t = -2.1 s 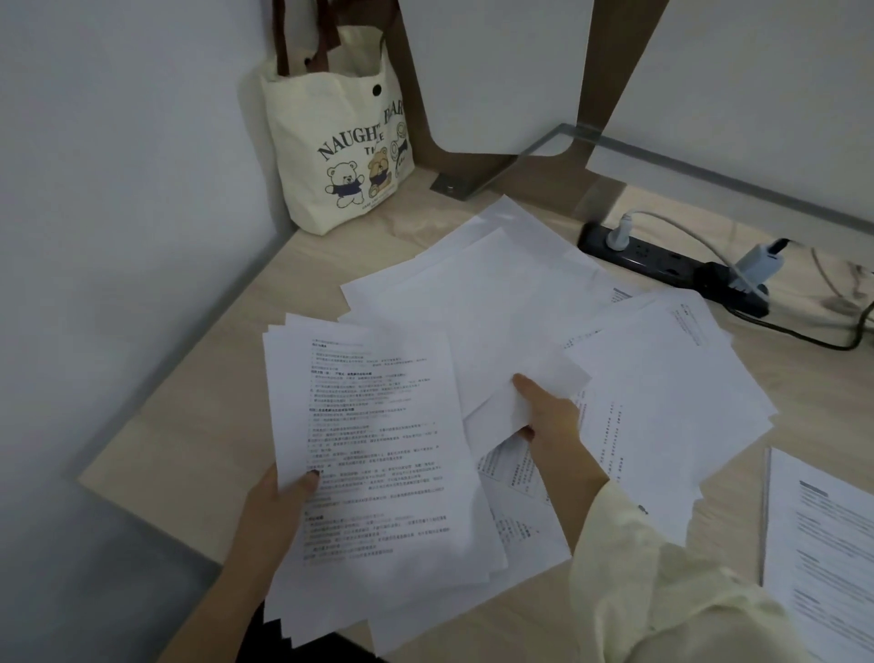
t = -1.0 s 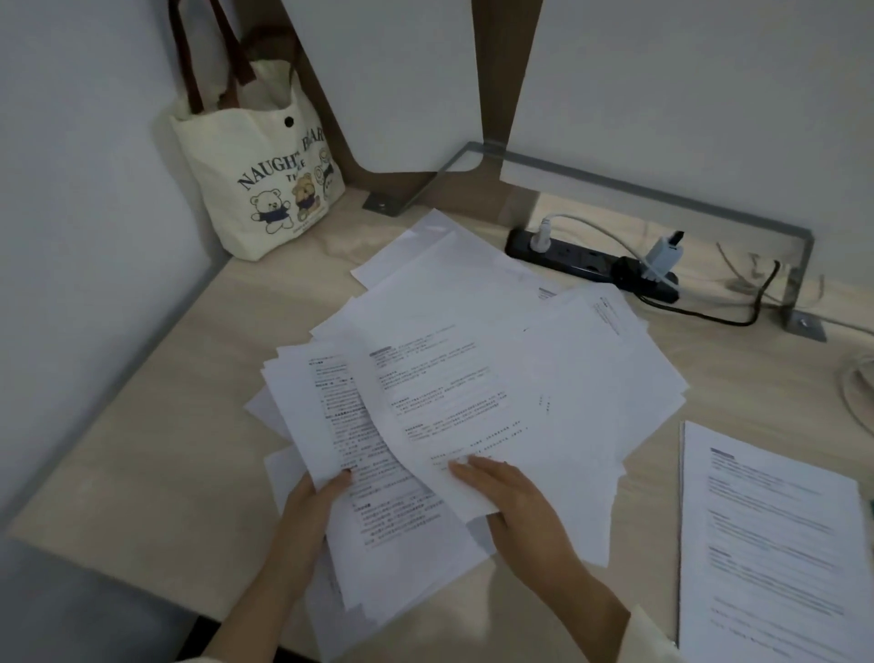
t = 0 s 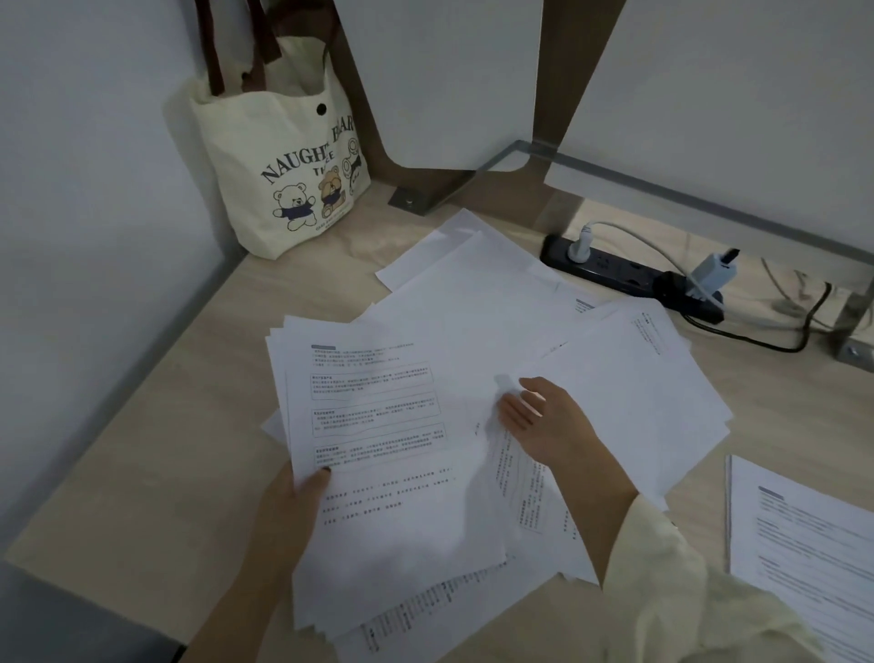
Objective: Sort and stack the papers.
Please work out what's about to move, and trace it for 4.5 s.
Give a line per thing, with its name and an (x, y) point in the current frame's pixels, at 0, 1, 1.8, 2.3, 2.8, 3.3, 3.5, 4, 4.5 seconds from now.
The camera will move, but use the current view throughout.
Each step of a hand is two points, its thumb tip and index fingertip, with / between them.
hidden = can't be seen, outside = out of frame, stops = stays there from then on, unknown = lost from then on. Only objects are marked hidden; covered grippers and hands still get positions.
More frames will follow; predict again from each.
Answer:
bundle of printed papers: (386, 472) (426, 485) (404, 493) (395, 508) (434, 488) (506, 380) (520, 390) (636, 457) (870, 646)
sheet with boxed text: (393, 458) (434, 471) (412, 471) (396, 486) hidden hidden hidden hidden hidden
densely printed sheet: (471, 321) (517, 373) (483, 481) (494, 490) (438, 495) (504, 392) (518, 397) (636, 457) (873, 647)
left hand: (327, 466)/(331, 445) (391, 469)/(399, 446) (381, 515)/(378, 477) (378, 501)/(388, 480) (377, 482)/(380, 441) (401, 406)/(383, 340) (430, 426)/(411, 362) (547, 454)/(554, 444) (771, 573)/(774, 585)
right hand: (515, 382)/(525, 387) (500, 477)/(490, 455) (596, 489)/(587, 496) (589, 477)/(572, 456) (501, 429)/(536, 391) (596, 416)/(596, 369) (599, 437)/(593, 402) (727, 501)/(710, 503) outside

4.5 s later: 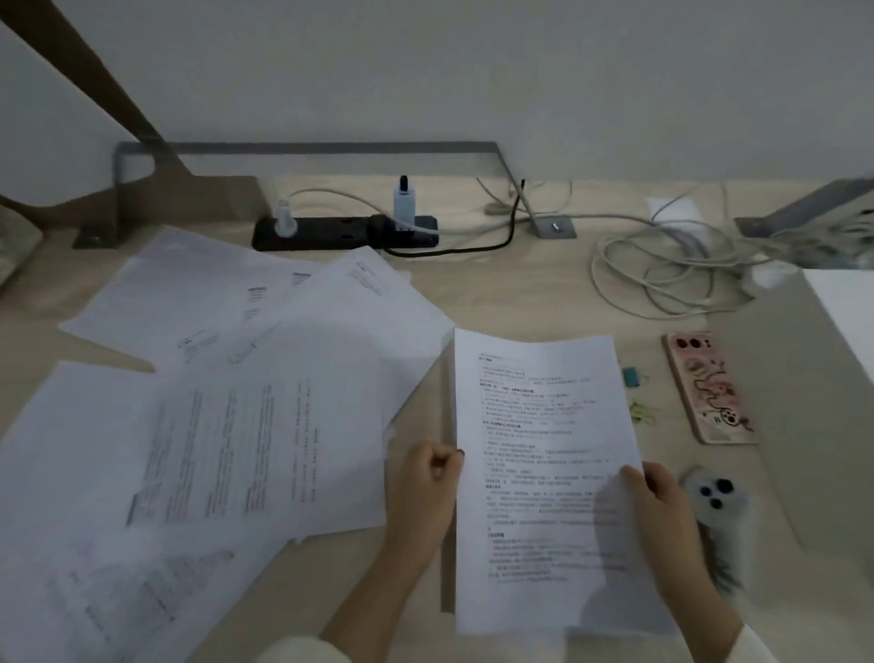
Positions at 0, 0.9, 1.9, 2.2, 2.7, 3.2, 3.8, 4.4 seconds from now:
densely printed sheet: (137, 595) (137, 595) (154, 584) (123, 594) (92, 591) outside outside (39, 630)
sheet with boxed text: (232, 458) (232, 458) (242, 460) (239, 454) (222, 461) (120, 524) (31, 618) (79, 582)
densely printed sheet: (68, 437) (68, 437) (68, 437) (68, 437) (68, 437) (68, 437) (68, 437) (152, 437)
left hand: (459, 453)/(463, 462) (443, 479)/(437, 440) (85, 616)/(12, 652) (21, 638)/(12, 632) outside outside outside outside
right hand: (627, 467)/(617, 478) (601, 459)/(609, 432) (274, 430)/(297, 373) (275, 429)/(297, 356) (277, 398)/(288, 397) (217, 446)/(213, 466) (221, 448)/(251, 394) (217, 395)/(227, 397)

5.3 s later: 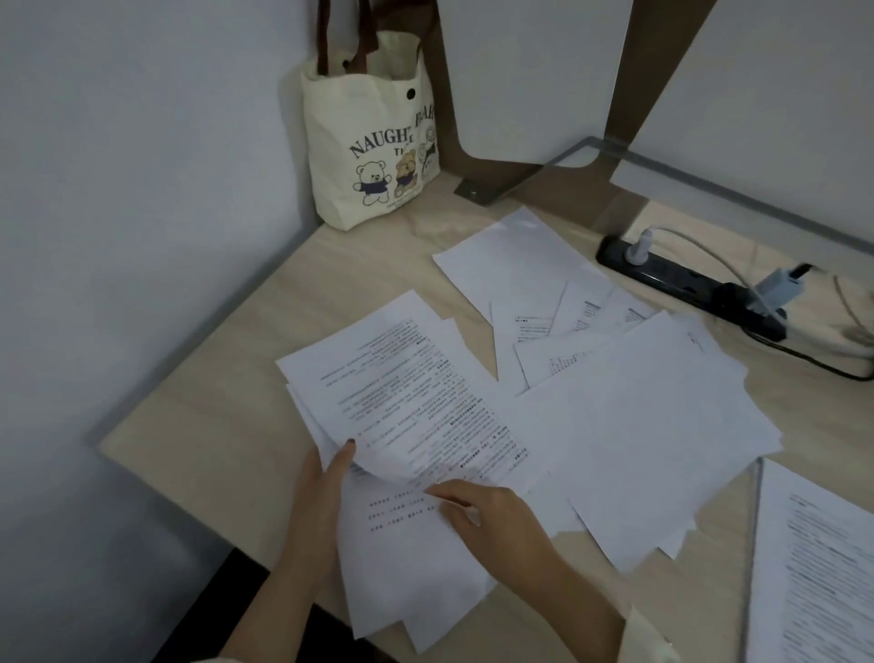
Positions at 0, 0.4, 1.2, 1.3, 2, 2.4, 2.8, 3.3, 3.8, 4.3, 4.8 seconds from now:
thick stack of printed papers: (819, 581) (819, 581) (819, 581) (819, 581) (819, 581) (819, 581) (819, 581) (819, 581) (819, 581) outside outside
densely printed sheet: (417, 506) (427, 508) (430, 508) (431, 504) (436, 487) (420, 439) (428, 360) (513, 375) (852, 643) hidden hidden
sheet with boxed text: (403, 499) (413, 494) (424, 474) (427, 477) hidden hidden hidden hidden hidden hidden hidden
densely printed sheet: (423, 403) (425, 397) (501, 381) (496, 372) (440, 477) (413, 437) (424, 360) (529, 381) outside outside outside
sheet with boxed text: (642, 431) (642, 431) (642, 431) (642, 431) (642, 431) (642, 431) (642, 431) (642, 431) (642, 431) (642, 431) (663, 424)
left hand: (354, 431)/(350, 418) (350, 447)/(352, 428) (363, 450)/(369, 433) (359, 450)/(369, 433) (376, 453)/(374, 429) (346, 427)/(354, 389) (330, 393)/(342, 362) (411, 404)/(417, 384) (757, 570)/(767, 592) (790, 613)/(763, 575) (695, 531)/(647, 457)
right hand: (438, 491)/(419, 478) (511, 487)/(491, 484) (544, 422)/(533, 404) (526, 423)/(526, 403) (495, 396)/(496, 404) (479, 397)/(483, 373) (511, 394)/(496, 357) (599, 439)/(575, 418) outside outside outside

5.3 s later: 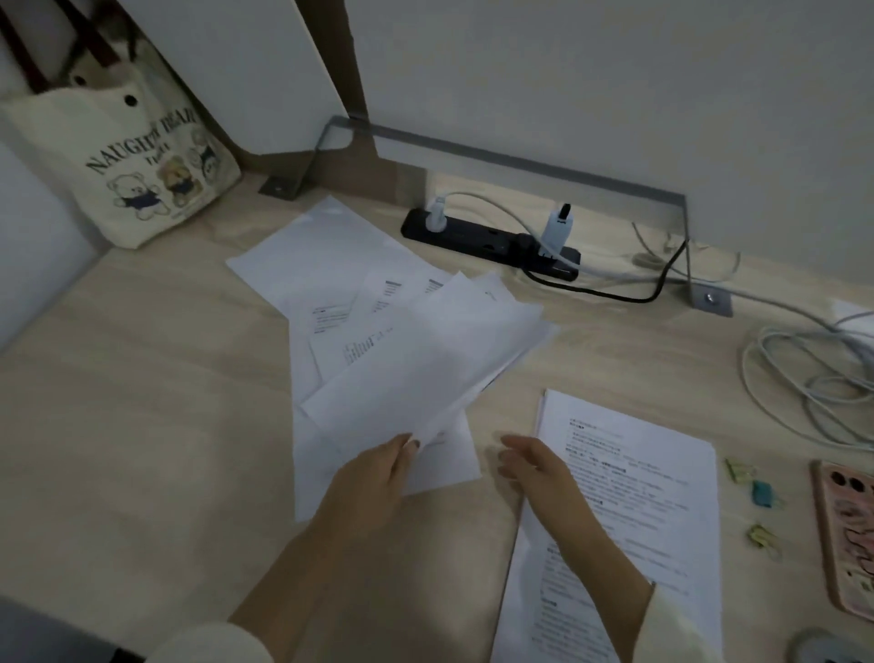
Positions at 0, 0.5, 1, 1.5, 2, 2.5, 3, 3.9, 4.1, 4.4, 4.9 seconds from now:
sheet with boxed text: (417, 369) (383, 383) (387, 394) (242, 410) (253, 402) (264, 398) (246, 398) hidden hidden hidden hidden
densely printed sheet: hidden hidden (486, 391) (414, 387) (419, 388) (431, 369) (403, 338) (168, 408) (167, 410) (167, 414) (154, 422)
few printed sheets: hidden hidden hidden (472, 358) (359, 478) (359, 478) (359, 478) (392, 374) (391, 372) (383, 370) (346, 361)
left hand: (414, 430)/(419, 425) (345, 441)/(348, 413) (334, 471)/(339, 421) (171, 498)/(170, 477) (170, 452)/(179, 471) (180, 441)/(188, 436) (165, 447)/(173, 431) (84, 439)/(98, 430) (84, 442)/(98, 433) (82, 444)/(98, 433) (64, 455)/(79, 446)
right hand: (503, 451)/(496, 436) (417, 423)/(441, 388) (513, 397)/(482, 415) (452, 448)/(481, 422) (433, 440)/(498, 429) (467, 432)/(467, 427) (419, 424)/(407, 407) (313, 427)/(367, 383) (339, 429)/(359, 380) (373, 395)/(378, 387) (298, 397)/(317, 384)

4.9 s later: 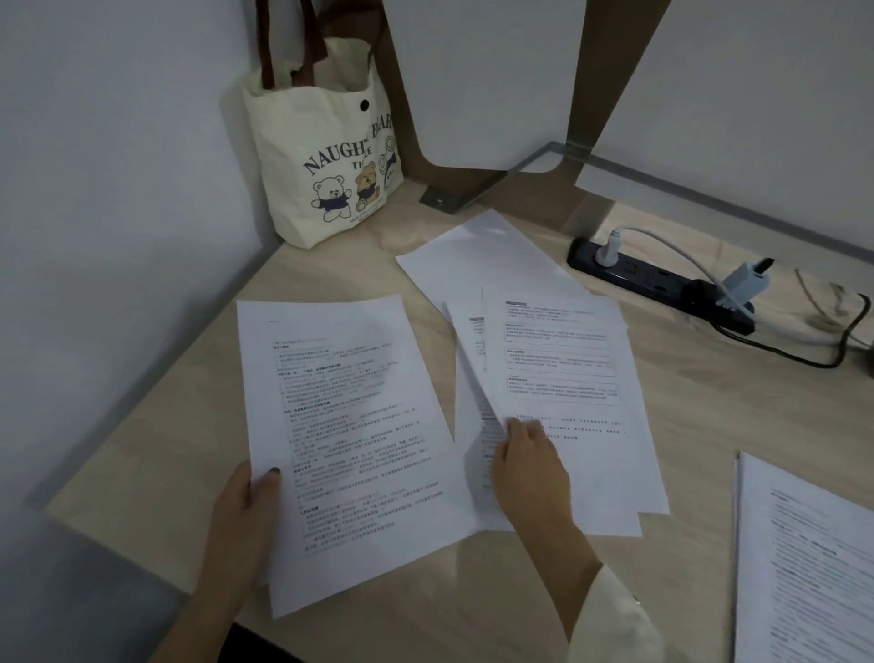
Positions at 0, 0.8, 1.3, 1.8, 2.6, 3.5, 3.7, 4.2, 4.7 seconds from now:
densely printed sheet: (352, 440) (364, 460) (376, 458) (359, 463) hidden hidden hidden hidden hidden
few printed sheets: (563, 403) (561, 395) (470, 445) (444, 462) (468, 434) (433, 411) (381, 443) (370, 432) (393, 448)
single sheet with blank back: (492, 271) (492, 271) (492, 271) (492, 271) (492, 271) (492, 271) (492, 271) (519, 299) (506, 313)
left hand: (275, 468)/(283, 458) (293, 490)/(302, 472) (391, 471)/(408, 465) (368, 481)/(373, 440) (406, 467)/(412, 428) (360, 405)/(362, 389) (301, 424)/(305, 416) (290, 428)/(293, 432) (321, 422)/(327, 429)
right hand: (503, 433)/(510, 419) (523, 444)/(523, 441) (432, 499)/(439, 490) (481, 463)/(480, 438) (529, 461)/(531, 434) (560, 432)/(542, 389) (520, 407)/(549, 371) (522, 373)/(521, 362) (612, 379)/(591, 373)

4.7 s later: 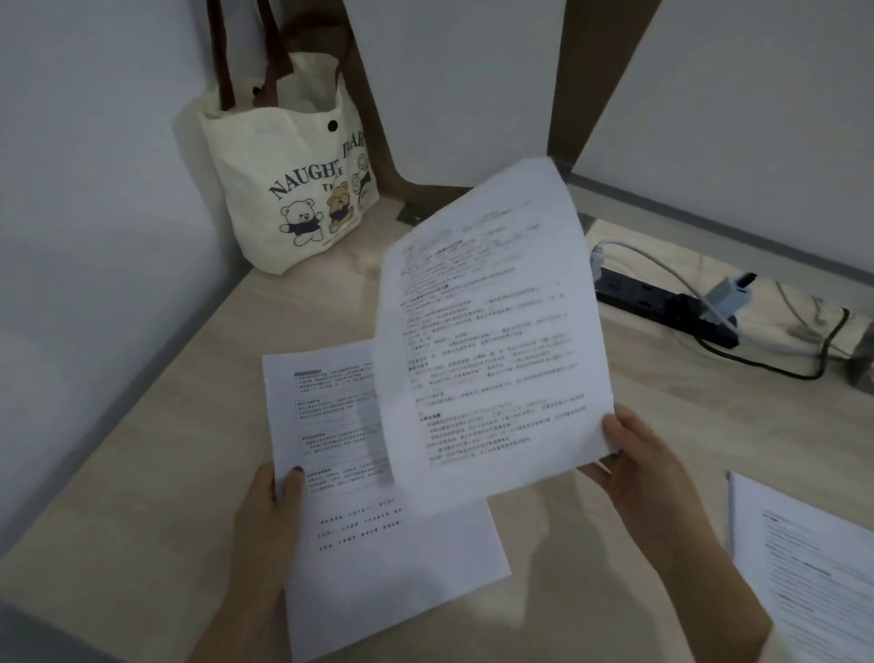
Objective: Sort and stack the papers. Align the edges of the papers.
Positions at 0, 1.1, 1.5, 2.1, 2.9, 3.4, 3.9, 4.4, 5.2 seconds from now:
thick stack of printed papers: (808, 574) (808, 574) (808, 574) outside (633, 575) (728, 439) (718, 474) (720, 472) (683, 468)
single sheet with blank back: (492, 349) (509, 520) (758, 596) outside (714, 616) (859, 500) (849, 538) (852, 538) (788, 528)
left hand: (297, 467)/(304, 474) (432, 501)/(420, 471) (620, 532)/(608, 493) (779, 646)/(756, 611) (568, 559)/(554, 521) (660, 463)/(662, 427) (697, 472)/(690, 434) (772, 425)/(741, 394) (598, 492)/(632, 470)
right hand: (604, 416)/(582, 411) (603, 580)/(579, 543) (762, 571)/(741, 540) outside (729, 594)/(711, 560) (873, 553)/(856, 499) (812, 547)/(816, 527) (808, 537)/(798, 502) (774, 555)/(772, 533)

